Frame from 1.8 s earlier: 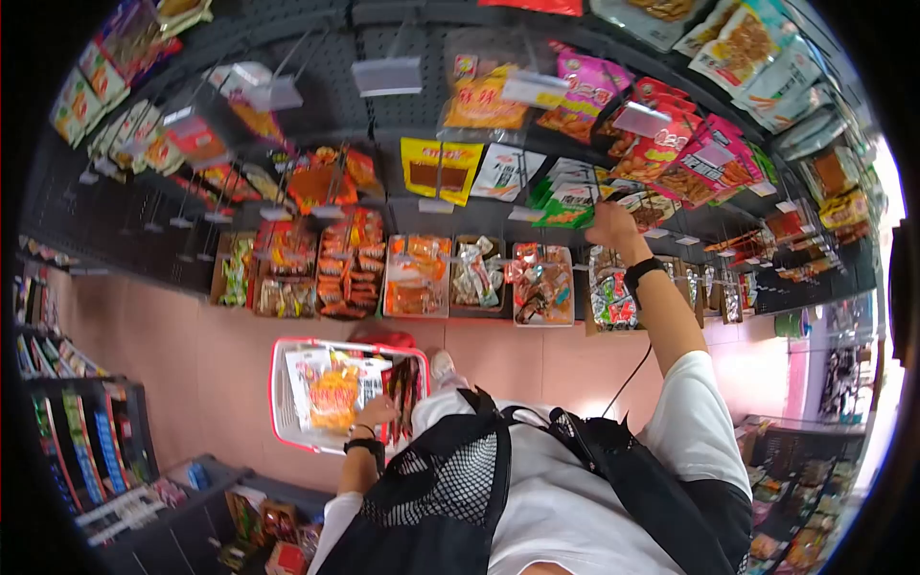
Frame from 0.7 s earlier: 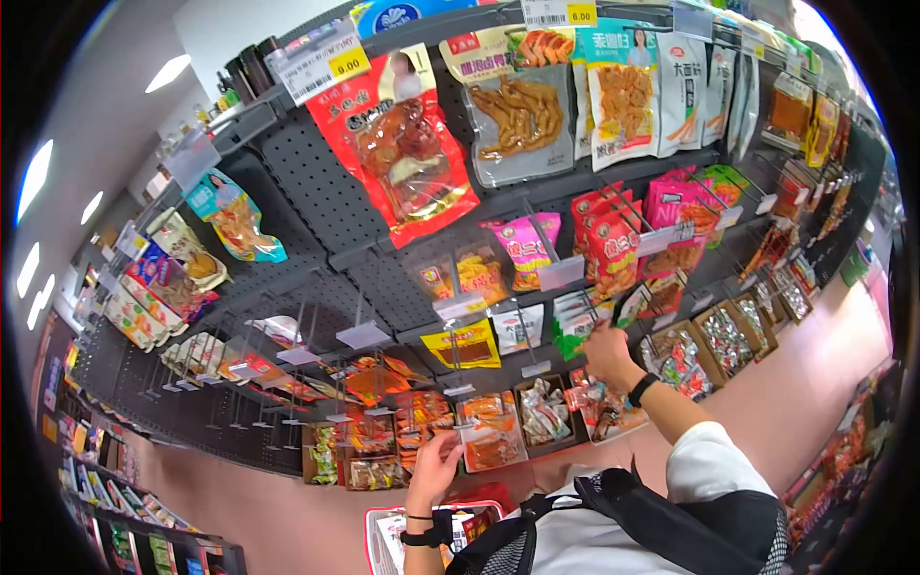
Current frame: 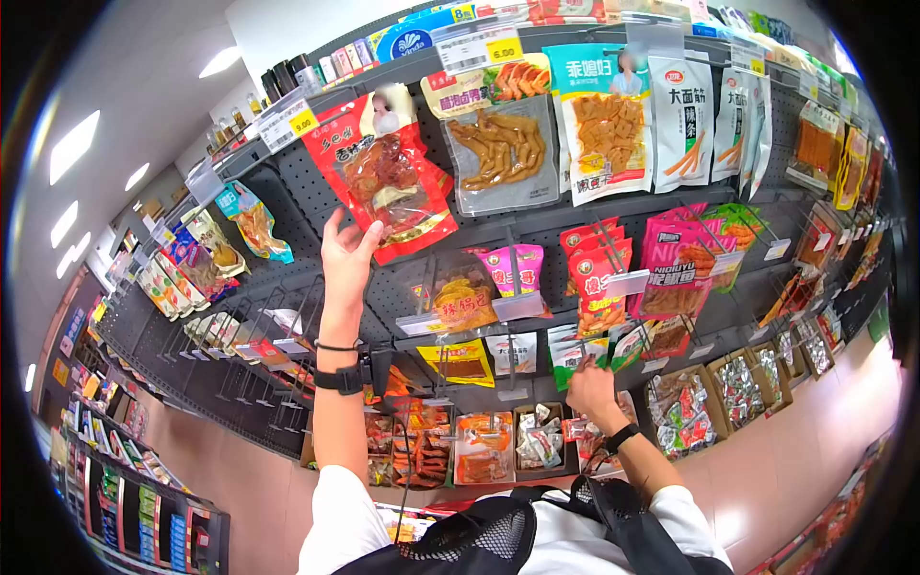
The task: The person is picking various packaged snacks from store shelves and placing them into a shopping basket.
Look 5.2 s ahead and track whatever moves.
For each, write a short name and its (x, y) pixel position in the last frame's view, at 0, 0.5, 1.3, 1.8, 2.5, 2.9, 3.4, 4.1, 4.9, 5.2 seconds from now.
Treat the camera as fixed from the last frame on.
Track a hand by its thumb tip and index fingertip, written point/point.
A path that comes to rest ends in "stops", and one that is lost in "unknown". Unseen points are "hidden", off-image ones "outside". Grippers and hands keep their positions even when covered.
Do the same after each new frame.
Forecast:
red chicken leg snack packet: (382, 174) (391, 171) (394, 278) (385, 467) (396, 552) (404, 539) (425, 543) stops
red chicken leg snack packet: hidden hidden hidden hidden hidden hidden (391, 164) (391, 164) (383, 171) (377, 182)
left hand: (376, 223)/(349, 203) (396, 187)/(397, 179) (333, 276)/(349, 269) (375, 492)/(376, 483) (389, 567)/(384, 563) (406, 553)/(393, 554) (437, 528)/(436, 521) (385, 264)/(361, 232) (394, 211)/(392, 206) (363, 218)/(361, 201)
right hand: (576, 383)/(588, 355) (576, 383)/(584, 371) (578, 397)/(587, 376) (573, 382)/(583, 363) (573, 384)/(582, 363) (572, 384)/(581, 361) (579, 369)/(588, 345) (583, 382)/(592, 357) stops

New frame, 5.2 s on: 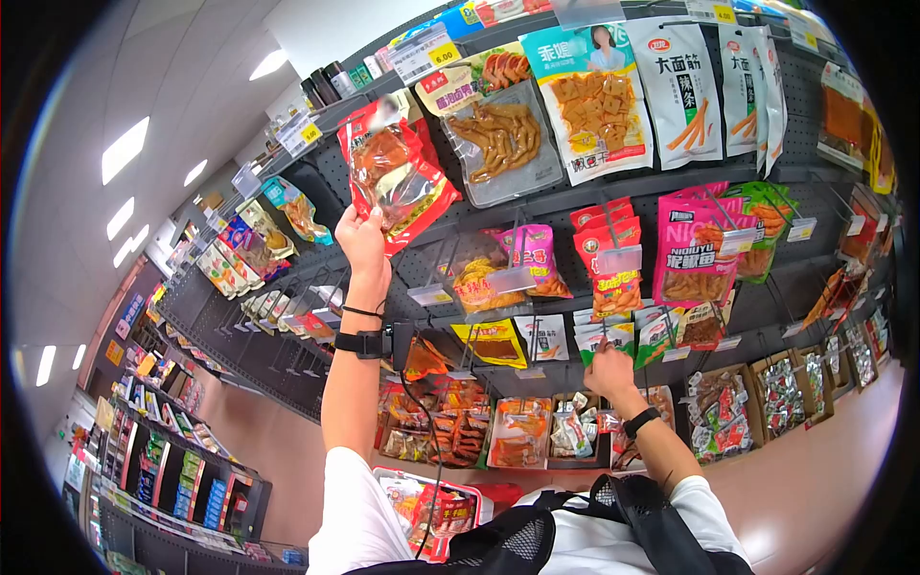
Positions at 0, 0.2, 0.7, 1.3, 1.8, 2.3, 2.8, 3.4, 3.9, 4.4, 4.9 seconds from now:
red chicken leg snack packet: (392, 172) (388, 191) (357, 214) (438, 471) (431, 513) (421, 508) (431, 507) (431, 507) (425, 506) stops
left hand: (379, 202)/(377, 189) (373, 227)/(370, 211) (347, 275)/(342, 260) (410, 493)/(410, 479) (409, 532)/(406, 531) (423, 532)/(402, 522) (480, 533)/(470, 524) (473, 526)/(462, 517) (443, 519)/(437, 514) (404, 503)/(404, 509) (395, 500)/(395, 511)
right hand: (594, 365)/(608, 336) (595, 366)/(609, 337) (592, 366)/(606, 340) (581, 369)/(593, 350) (586, 364)/(598, 344) (587, 365)/(598, 344) (589, 360)/(602, 337) (588, 359)/(600, 336) (583, 364)/(593, 358) (572, 365)/(587, 356) (575, 369)/(586, 358)

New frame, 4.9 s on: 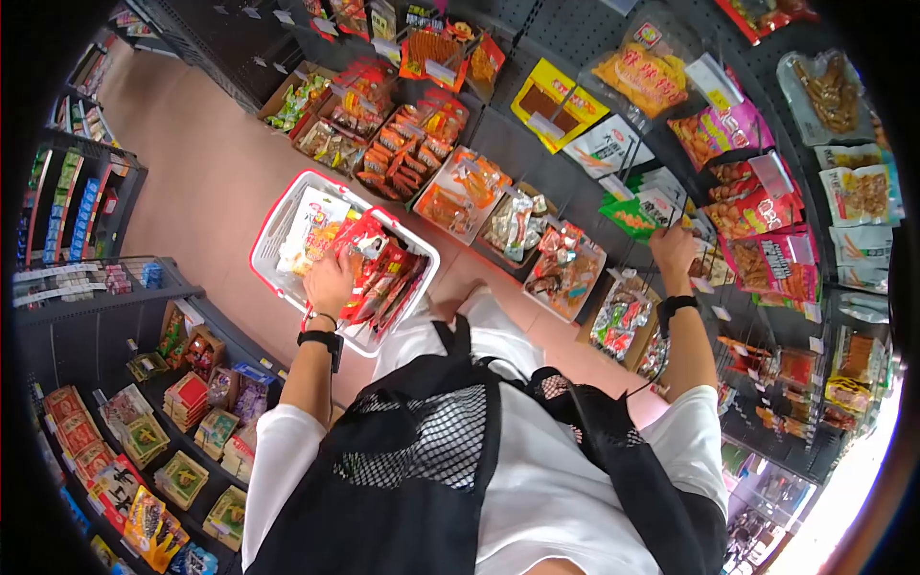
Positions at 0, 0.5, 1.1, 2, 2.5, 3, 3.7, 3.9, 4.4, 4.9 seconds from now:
red chicken leg snack packet: (359, 254) (349, 273) stops
left hand: (347, 240)/(336, 254) (390, 308)/(392, 297) (370, 330)/(367, 318) (341, 317)/(325, 309) (350, 341)/(343, 332) (340, 346)/(315, 331) (353, 352)/(311, 332) stops
right hand: (667, 221)/(678, 221) (668, 224)/(685, 218) (668, 227)/(674, 222) (665, 232)/(671, 228) (654, 219)/(659, 217) (664, 241)/(668, 240) stops

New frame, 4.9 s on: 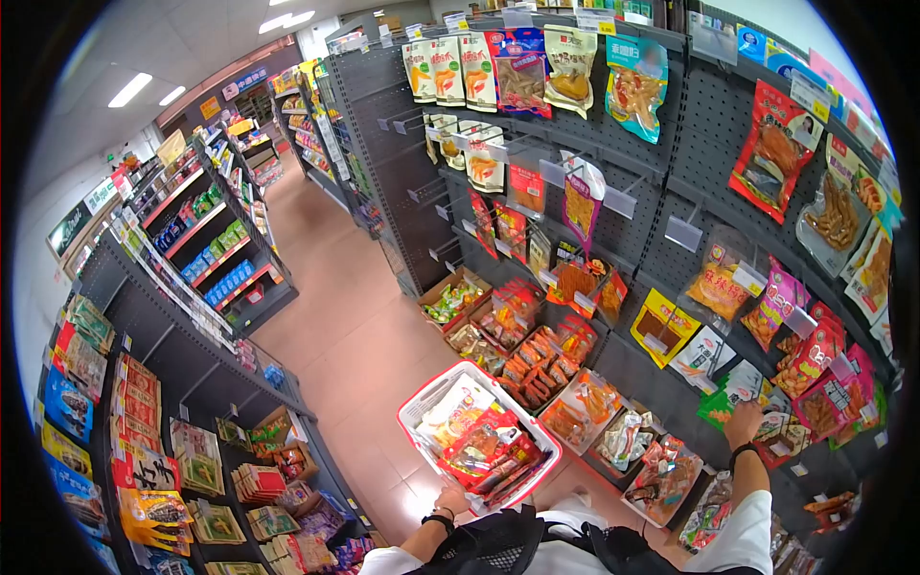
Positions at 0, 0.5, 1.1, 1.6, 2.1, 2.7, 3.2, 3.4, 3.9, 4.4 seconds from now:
red chicken leg snack packet: (480, 446) (480, 446) (480, 446) (480, 446) (480, 446) (480, 446) (480, 446) (480, 446) (496, 412) (487, 425)
right hand: (734, 417)/(741, 412) (737, 415)/(742, 409) (739, 415)/(745, 410) (737, 416)/(743, 409) (739, 415)/(742, 411) (735, 407)/(737, 405) (733, 403)/(736, 400) (733, 402)/(736, 399) (746, 397)/(751, 394) (739, 401)/(750, 392)

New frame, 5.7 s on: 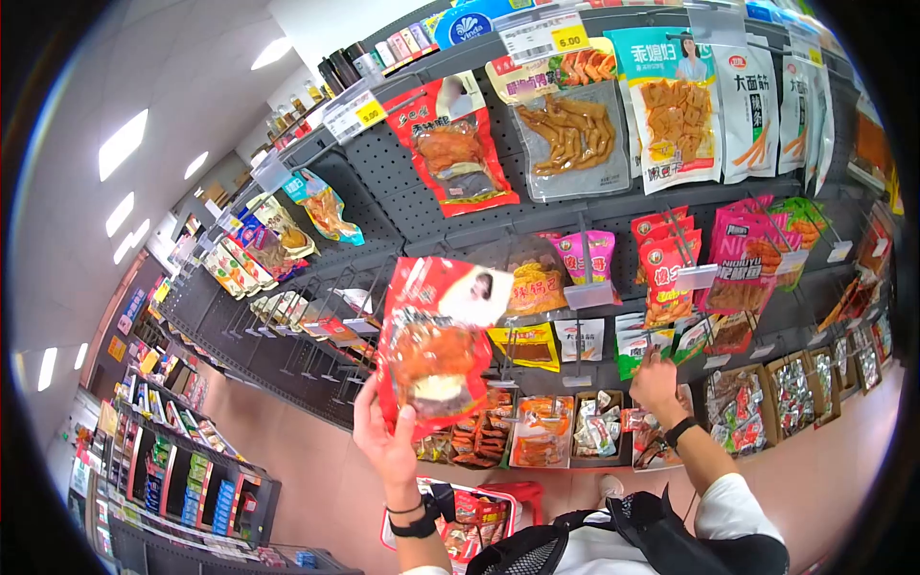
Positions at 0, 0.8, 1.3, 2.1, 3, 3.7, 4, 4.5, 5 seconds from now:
red chicken leg snack packet: (438, 342) (419, 195) (437, 198) (456, 167) (479, 160) stops
left hand: (417, 401)/(386, 372) (421, 266)/(372, 249) (429, 263)/(388, 243) (473, 222)/(435, 200) (522, 322)/(508, 298) (493, 411)/(486, 378) (468, 528)/(464, 523) (449, 557)/(432, 552) (467, 561)/(461, 557)
right hand: (643, 369)/(654, 339) (646, 373)/(658, 342) (651, 373)/(663, 343) (650, 370)/(660, 343) (645, 372)/(653, 345) (642, 397)/(648, 367) (645, 390)/(653, 361) (640, 394)/(645, 366) (644, 392)/(653, 368)

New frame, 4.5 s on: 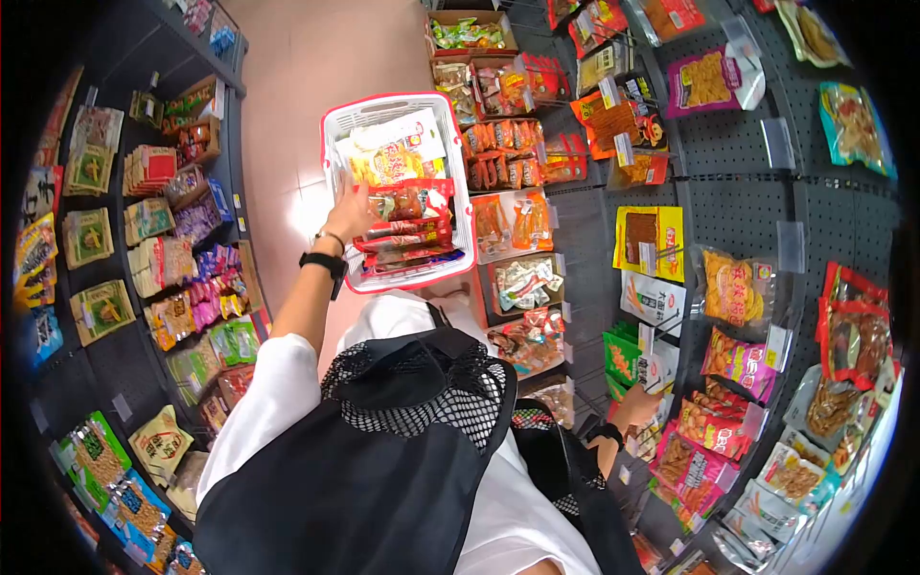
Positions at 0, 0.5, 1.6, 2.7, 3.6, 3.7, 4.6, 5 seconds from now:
red chicken leg snack packet: (405, 201) (402, 206) (671, 244) (879, 351) (877, 340) (879, 338) (869, 308) (869, 308)
left hand: (367, 204)/(362, 175) (366, 225)/(366, 212) (607, 195)/(610, 189) (864, 381)/(861, 377) (862, 376)/(862, 370) (863, 377)/(863, 370) (812, 333)/(799, 330) (809, 318)/(795, 315)
right hand: (642, 387)/(663, 386) (639, 386)/(655, 388) (661, 378)/(680, 385) (669, 394)/(683, 400) (671, 395)/(687, 400) (670, 394)/(686, 399) (666, 393)/(682, 397) (666, 383)/(680, 387)

